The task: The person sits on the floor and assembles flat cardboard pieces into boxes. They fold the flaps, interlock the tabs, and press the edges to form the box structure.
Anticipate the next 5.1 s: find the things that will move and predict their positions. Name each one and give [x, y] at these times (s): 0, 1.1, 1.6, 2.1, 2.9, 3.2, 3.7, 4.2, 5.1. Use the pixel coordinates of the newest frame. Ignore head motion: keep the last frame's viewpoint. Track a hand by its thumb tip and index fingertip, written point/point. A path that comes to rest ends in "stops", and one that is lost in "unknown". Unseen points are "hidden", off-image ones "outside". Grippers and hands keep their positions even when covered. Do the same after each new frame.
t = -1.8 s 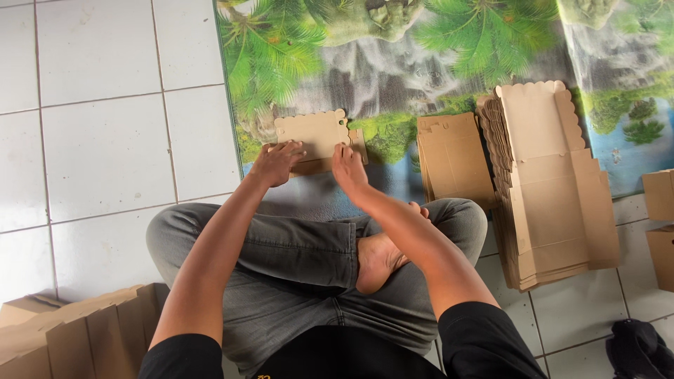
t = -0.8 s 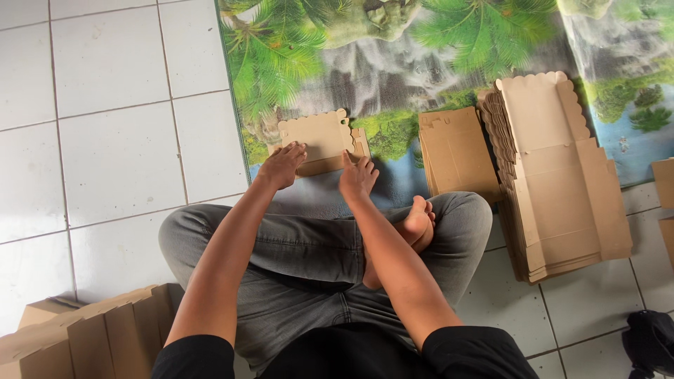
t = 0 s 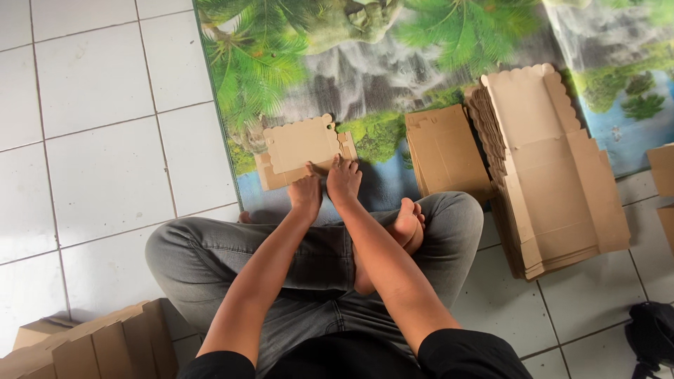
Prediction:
left hand: [307, 190]/[308, 181] [288, 195]/[277, 177] [305, 189]/[302, 166] [296, 193]/[284, 176] [312, 190]/[314, 165] [311, 189]/[312, 166] [308, 193]/[302, 169] [295, 190]/[283, 171] [290, 194]/[279, 173]
right hand: [337, 172]/[337, 156] [320, 177]/[313, 165] [334, 173]/[333, 155] [333, 174]/[334, 155] [333, 176]/[333, 154] [334, 176]/[333, 154] [334, 173]/[333, 154] [333, 174]/[333, 155] [333, 174]/[328, 160]

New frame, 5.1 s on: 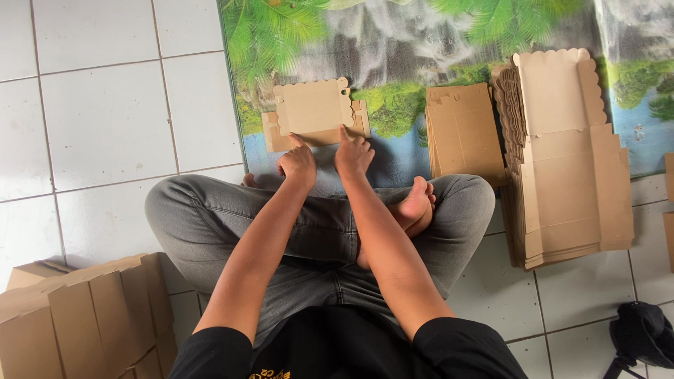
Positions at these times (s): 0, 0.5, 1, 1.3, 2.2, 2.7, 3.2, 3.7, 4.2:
small scalloped cardboard box blank: [315, 114] [316, 112] [321, 110] [324, 109] [289, 100] [279, 104] [279, 114] stops
left hand: [300, 159]/[290, 137] [295, 136]/[282, 122] [305, 140]/[283, 107] [318, 127]/[277, 111] [259, 123]/[250, 116] [273, 127]/[263, 103] [310, 131]/[287, 122] [329, 147]/[328, 121] [327, 149]/[325, 121]
right hand: [346, 144]/[342, 128] [347, 139]/[368, 126] [332, 138]/[339, 128] [331, 139]/[339, 127] [296, 171]/[301, 144] [315, 148]/[313, 134] [352, 134]/[366, 122] [344, 144]/[344, 116] [341, 133]/[341, 124]

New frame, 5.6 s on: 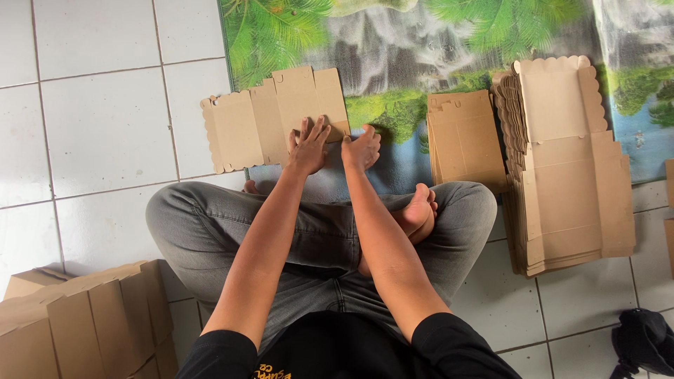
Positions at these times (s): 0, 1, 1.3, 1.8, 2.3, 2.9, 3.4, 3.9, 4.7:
right hand: [347, 138]/[364, 128] [347, 130]/[364, 127] [354, 128]/[356, 123] [336, 134]/[334, 115] [334, 132]/[336, 121] [337, 133]/[335, 118] [337, 132]/[338, 119] [344, 126]/[340, 116] [346, 129]/[347, 118]

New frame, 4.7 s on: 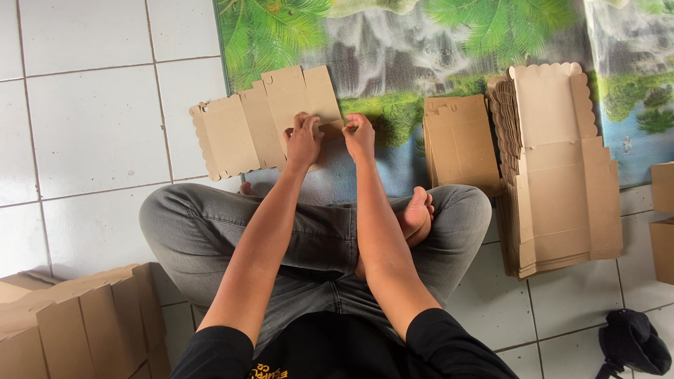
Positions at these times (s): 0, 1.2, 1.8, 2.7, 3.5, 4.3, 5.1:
small scalloped cardboard box blank: [269, 123] [284, 123] [282, 124] [281, 122] [281, 122] [282, 125] [291, 113]
left hand: [323, 135]/[317, 124] [318, 145]/[312, 140] [307, 143]/[288, 141] [304, 142]/[291, 141] [303, 139]/[291, 143] [305, 140]/[291, 147] [307, 141]/[301, 137]
right hand: [345, 130]/[346, 119] [345, 145]/[343, 133] [335, 138]/[341, 134] [324, 147]/[333, 134] [310, 165]/[306, 158] [340, 165]/[338, 142] [331, 165]/[311, 142]

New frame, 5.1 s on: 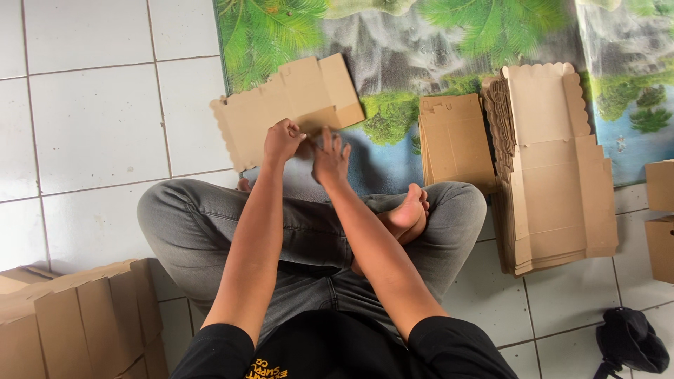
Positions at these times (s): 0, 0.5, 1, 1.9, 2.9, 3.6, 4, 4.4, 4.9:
small scalloped cardboard box blank: [288, 109] [303, 98] [302, 97] [302, 96] [302, 96] [303, 95] [323, 91] stops
left hand: [303, 138]/[297, 134] [302, 145]/[303, 132] [297, 127]/[288, 124] [291, 127]/[291, 126] [291, 127]/[290, 126] [294, 128]/[292, 125] [280, 127]/[270, 117] [275, 133]/[256, 120] [305, 152]/[286, 130]
right hand: [327, 161]/[306, 138] [336, 154]/[327, 129] [333, 159]/[321, 133] [325, 154]/[310, 130] [326, 148]/[316, 119] [323, 155]/[306, 125] [338, 154]/[334, 121] [338, 154]/[336, 120] [322, 139]/[307, 121]

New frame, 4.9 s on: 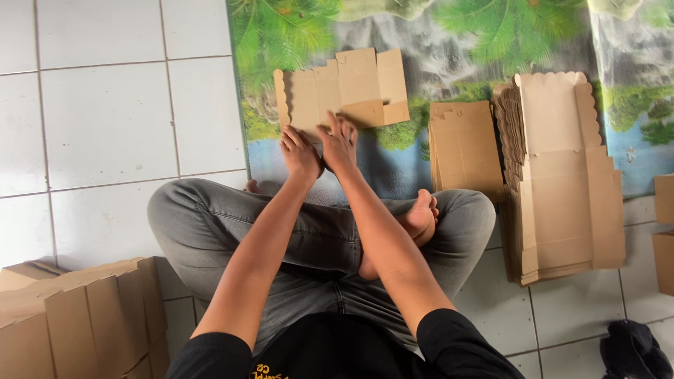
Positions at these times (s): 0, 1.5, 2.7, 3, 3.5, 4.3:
small scalloped cardboard box blank: [341, 95] [343, 97] [342, 99] [342, 98] [342, 100] [281, 95]
left hand: [315, 155]/[298, 133] [325, 184]/[300, 141] [332, 195]/[304, 150] [330, 184]/[306, 149] [325, 161]/[304, 136] [329, 150]/[307, 112]
right hand: [332, 143]/[319, 124] [295, 133]/[280, 129] [304, 124]/[282, 118] [305, 146]/[287, 145] [393, 118]/[405, 97] [344, 132]/[356, 121]

